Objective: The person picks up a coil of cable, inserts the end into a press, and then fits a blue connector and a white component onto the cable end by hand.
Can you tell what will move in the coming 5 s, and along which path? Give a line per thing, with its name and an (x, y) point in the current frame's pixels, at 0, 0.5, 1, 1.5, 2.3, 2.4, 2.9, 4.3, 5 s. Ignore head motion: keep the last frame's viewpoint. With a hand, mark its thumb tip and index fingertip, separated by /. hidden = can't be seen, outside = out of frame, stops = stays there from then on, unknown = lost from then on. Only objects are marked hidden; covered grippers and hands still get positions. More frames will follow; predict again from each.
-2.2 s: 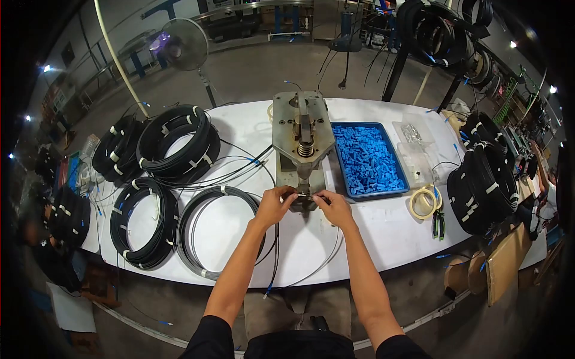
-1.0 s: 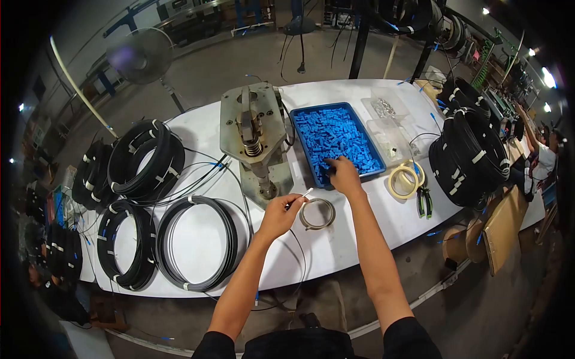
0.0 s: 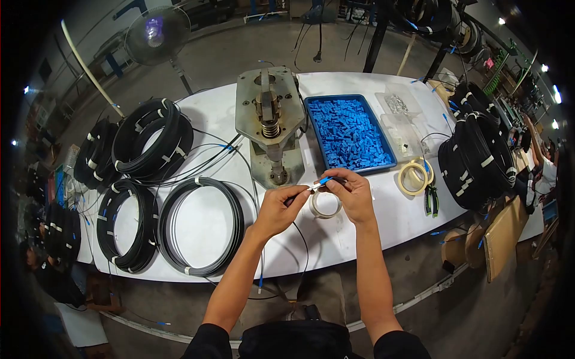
small blue connector: (323, 181) (320, 184) (322, 186) (320, 186) (319, 183) (318, 184) (318, 181) (308, 191) (306, 187)
left hand: (307, 195)/(309, 191) (305, 196)/(307, 194) (306, 196)/(308, 199) (303, 195)/(305, 190) (303, 193)/(302, 186) (303, 193)/(302, 186) (302, 190)/(302, 183) (297, 197)/(297, 192) (297, 193)/(298, 190)
right hand: (328, 183)/(325, 172) (325, 187)/(321, 177) (328, 188)/(323, 179) (327, 186)/(324, 178) (325, 184)/(323, 178) (325, 183)/(323, 178) (325, 179)/(323, 176) (314, 190)/(312, 187) (311, 185)/(306, 187)

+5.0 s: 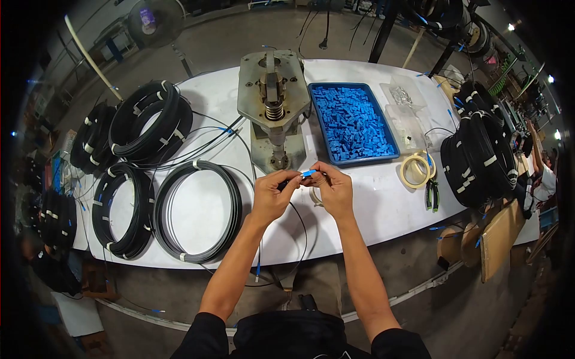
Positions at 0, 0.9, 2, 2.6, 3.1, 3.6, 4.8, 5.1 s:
small blue connector: (308, 173) (321, 171) (311, 178) (307, 181) stops
left hand: (298, 179)/(300, 176) (305, 192)/(308, 178) (297, 182)/(299, 174) (292, 188)/(294, 180) stops
right hand: (313, 172)/(308, 173) (328, 168)/(324, 164) (318, 178)/(314, 176) (312, 181)/(306, 179) (311, 182)/(305, 181) (308, 182)/(303, 181) (308, 179)/(302, 179) (306, 178)/(300, 178)

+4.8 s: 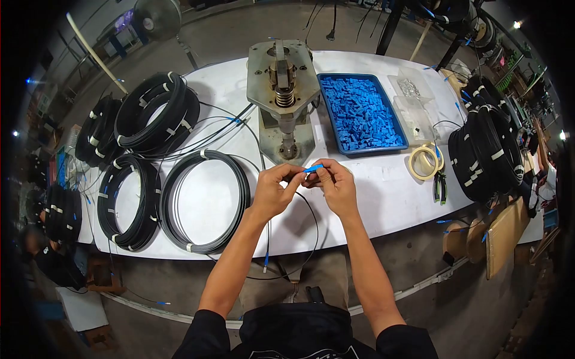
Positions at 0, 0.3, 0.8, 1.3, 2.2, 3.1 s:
thin black cable with white tip: (299, 173) (298, 173) (299, 171) (353, 157) (383, 146) (385, 144)
small blue connector: (314, 168) (312, 168) (310, 169) (363, 156) (391, 145) (394, 143)
left hand: (304, 175)/(304, 171) (302, 175)/(302, 171) (303, 174)/(302, 168) (357, 159)/(358, 156) (394, 145)/(393, 149) (396, 143)/(394, 147)
right hand: (318, 167)/(312, 167) (316, 166)/(310, 166) (316, 172)/(310, 168) (367, 158)/(360, 155) (423, 135)/(421, 133) (414, 137)/(413, 135)

